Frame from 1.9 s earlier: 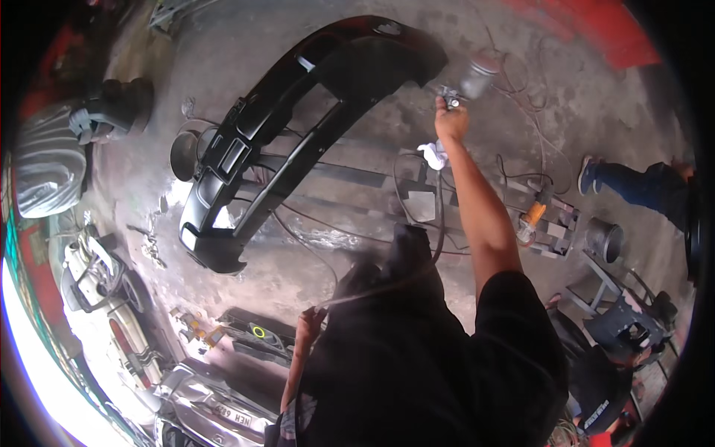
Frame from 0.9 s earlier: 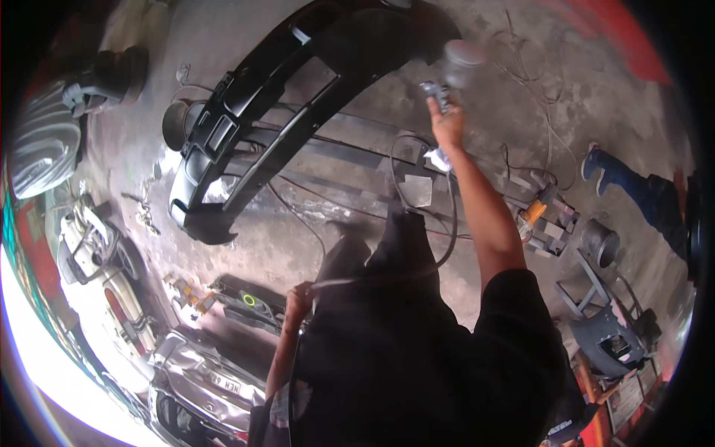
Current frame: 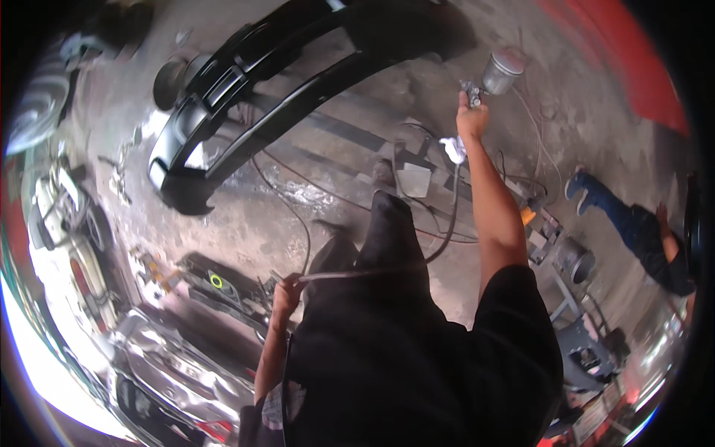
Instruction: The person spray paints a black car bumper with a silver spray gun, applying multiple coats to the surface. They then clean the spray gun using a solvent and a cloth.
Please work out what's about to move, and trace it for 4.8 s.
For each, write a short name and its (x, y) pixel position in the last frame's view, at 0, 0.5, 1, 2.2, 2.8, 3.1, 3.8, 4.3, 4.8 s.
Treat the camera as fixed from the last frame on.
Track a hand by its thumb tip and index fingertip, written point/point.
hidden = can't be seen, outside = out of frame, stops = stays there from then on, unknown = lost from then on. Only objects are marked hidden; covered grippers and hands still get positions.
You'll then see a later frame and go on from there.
silver spray gun: (484, 87) (241, 194) (174, 205) (164, 232) (197, 229) (202, 230) (139, 228) (154, 235) (141, 154)
round silver paint cup lid: (509, 60) (220, 170) (143, 189) (142, 222) (179, 217) (185, 217) (109, 220) (133, 223) (100, 132)
long air hose: (374, 270) (314, 303) (299, 323) (260, 340) (268, 342) (270, 345) (248, 353) (252, 345) (242, 339)
left hand: (306, 281)/(303, 277) (290, 307)/(287, 300) (289, 310)/(286, 305) (264, 322)/(262, 316) (267, 330)/(267, 325) (272, 331)/(272, 327) (261, 326)/(261, 321) (255, 331)/(256, 326) (227, 318)/(226, 312)
right hand: (461, 90)/(469, 94) (249, 217)/(254, 203) (191, 225)/(190, 211) (177, 244)/(177, 235) (207, 241)/(209, 235) (208, 241)/(211, 234) (154, 236)/(153, 228) (163, 248)/(163, 237) (154, 171)/(161, 159)

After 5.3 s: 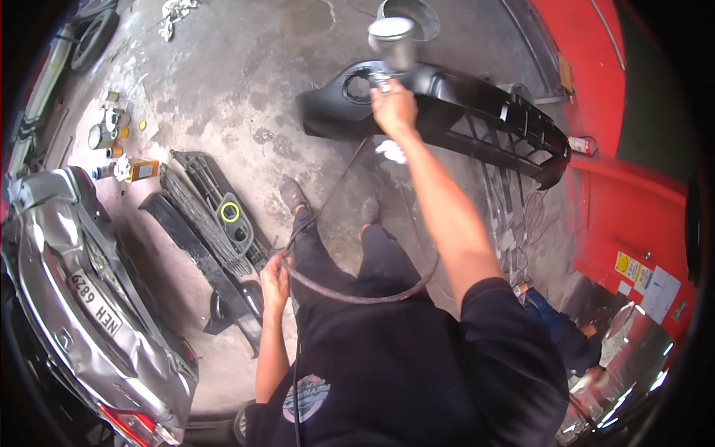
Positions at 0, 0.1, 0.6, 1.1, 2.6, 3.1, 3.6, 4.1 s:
silver spray gun: (387, 65) (346, 71) (492, 83) (342, 83) (529, 172) (533, 179) (522, 199) (479, 187)
round silver paint cup lid: (391, 27) (344, 33) (517, 51) (345, 47) (555, 162) (556, 169) (542, 188) (495, 169)
long air hose: (369, 299) (349, 297) (339, 289) (297, 290) (410, 284) (429, 286) (429, 290) (396, 283)
left hand: (286, 260)/(285, 254) (275, 254)/(274, 250) (262, 235)/(265, 228) (240, 236)/(240, 234) (316, 246)/(313, 237) (351, 257)/(349, 251) (366, 262)/(360, 257) (353, 269)/(348, 261)
right hand: (374, 91)/(385, 87) (333, 96)/(343, 90) (463, 96)/(477, 104) (327, 102)/(339, 101) (512, 175)/(513, 177) (521, 185)/(521, 183) (511, 202)/(511, 203) (469, 204)/(473, 199)

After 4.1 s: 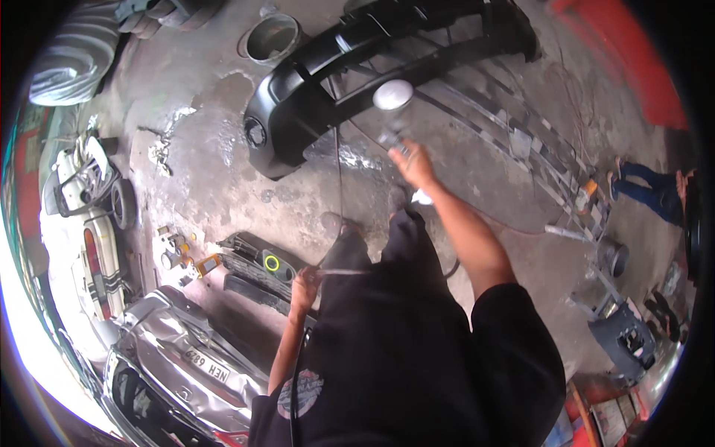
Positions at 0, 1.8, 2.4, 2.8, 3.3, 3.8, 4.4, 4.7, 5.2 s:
silver spray gun: (392, 125) (365, 279) (382, 285) (385, 285) (389, 282) (385, 277) (384, 257) (391, 252) (380, 244)
round silver paint cup lid: (392, 94) (341, 290) (362, 295) (366, 319) (350, 318) (360, 306) (370, 266) (378, 260) (366, 246)
long air hose: (357, 272) (481, 283) (492, 286) (494, 287) (482, 288) (496, 276) (502, 277) (512, 287) (492, 312)
left hand: (321, 275)/(317, 270) (354, 320)/(324, 287) (375, 326)/(355, 295) (377, 332)/(355, 299) (368, 343)/(336, 295) (373, 322)/(349, 287) (384, 304)/(376, 268) (398, 306)/(399, 270) (376, 293)/(390, 264)
right hand: (389, 151)/(403, 140) (385, 300)/(378, 278) (402, 306)/(392, 283) (403, 306)/(393, 283) (405, 299)/(394, 281) (401, 294)/(393, 275) (402, 286)/(397, 261) (400, 284)/(400, 256) (384, 280)/(387, 252)

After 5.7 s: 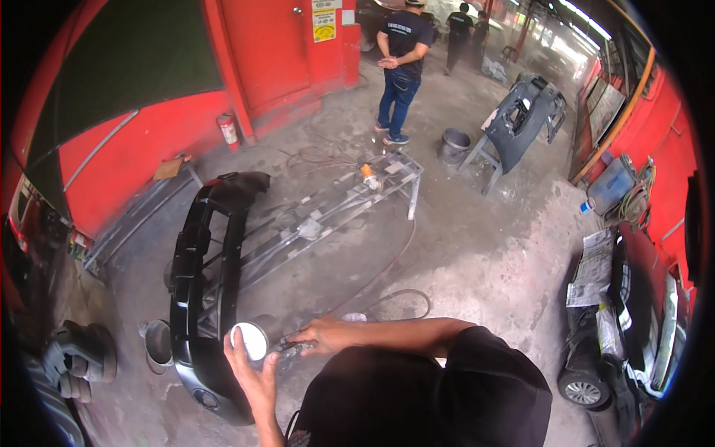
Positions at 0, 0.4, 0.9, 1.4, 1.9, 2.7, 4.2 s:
silver spray gun: (277, 342) (273, 321) (197, 194) (127, 135) (150, 127) (245, 191) (272, 177)
round silver paint cup lid: (249, 341) (245, 317) (177, 154) (128, 71) (128, 73) (227, 184) (266, 165)
long air hose: (393, 294) (394, 260) (342, 267) (258, 261) (301, 259) (304, 277) (286, 224)
left hand: (277, 352)/(236, 329) (272, 319)/(234, 298) (334, 288)/(300, 271) (325, 282)/(326, 284) (307, 355)/(301, 355) (295, 342)/(295, 339) (292, 267)/(292, 272)
right hand: (305, 356)/(291, 341) (307, 332)/(287, 318) (209, 231)/(209, 214) (119, 178)/(125, 166) (148, 169)/(152, 162) (263, 192)/(259, 196) (273, 185)/(275, 186)

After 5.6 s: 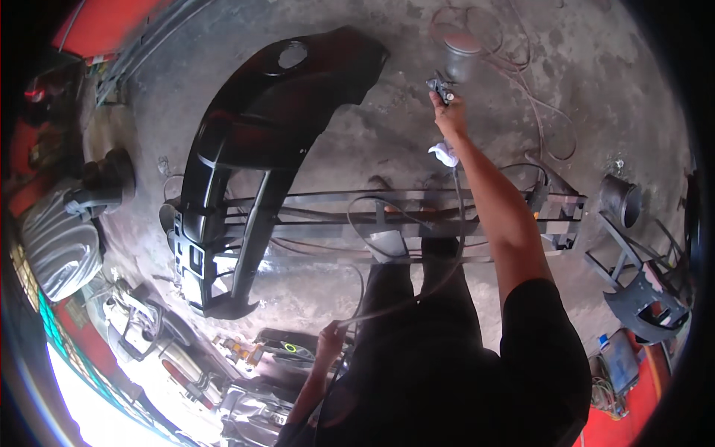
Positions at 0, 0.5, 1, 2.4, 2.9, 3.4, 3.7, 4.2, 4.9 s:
silver spray gun: (450, 76) (322, 180) (460, 63) (344, 25) (393, 2) (280, 12) (156, 155) (220, 82) (185, 267)
round silver paint cup lid: (463, 44) (306, 130) (474, 29) outside outside outside (108, 133) (182, 39) (144, 246)
long air hose: (413, 301) (379, 331) (423, 283) (445, 262) (448, 224) (443, 246) (416, 297) (433, 312) (386, 339)
left hand: (346, 326)/(345, 326) (345, 331)/(345, 329) (355, 324)/(355, 322) (361, 319)/(359, 318) (370, 309)/(369, 306) (371, 319)/(370, 314) (372, 323)/(370, 316) (367, 319)/(365, 311) (364, 337)/(361, 335)
right hand: (424, 93)/(429, 97) (341, 203)/(342, 191) (438, 72)/(442, 81) (344, 51)/(355, 57) (383, 18)/(396, 28) (280, 42)/(298, 44) (172, 191)/(183, 173) (230, 126)/(248, 119) (208, 293)/(214, 278)

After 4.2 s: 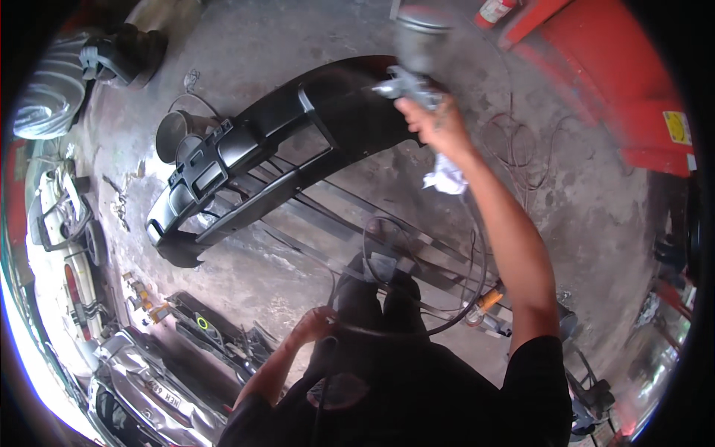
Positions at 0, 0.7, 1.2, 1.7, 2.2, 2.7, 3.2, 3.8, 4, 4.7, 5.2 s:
silver spray gun: (414, 69) (240, 178) (398, 145) (379, 153) (272, 235) (409, 172) (269, 246) (467, 173) (379, 198) (181, 306) (178, 260)
round silver paint cup lid: (425, 18) (215, 123) (415, 92) (394, 100) (251, 190) (429, 131) (251, 213) (494, 146) (393, 160) (156, 288) (149, 242)
long air hose: (436, 330) (373, 345) (396, 354) (385, 353) (348, 359) (350, 355) (323, 356) (376, 355) (340, 359) (250, 387) (240, 383)
left hand: (335, 326)/(336, 318) (320, 342)/(316, 340) (323, 357)/(316, 354) (322, 360)/(315, 358) (313, 359)/(308, 357) (306, 358)/(302, 358) (299, 363)/(296, 363) (302, 363)/(298, 361) (287, 365)/(283, 362) (226, 379)/(220, 377) (216, 371)/(211, 368)
right hand: (397, 102)/(402, 107) (248, 219)/(258, 209) (380, 173)/(386, 173) (358, 187)/(371, 180) (275, 267)/(280, 254) (382, 195)/(396, 186) (272, 273)/(282, 254) (436, 183)/(438, 188) (363, 220)/(369, 219) (190, 325)/(195, 305) (185, 274)/(192, 266)

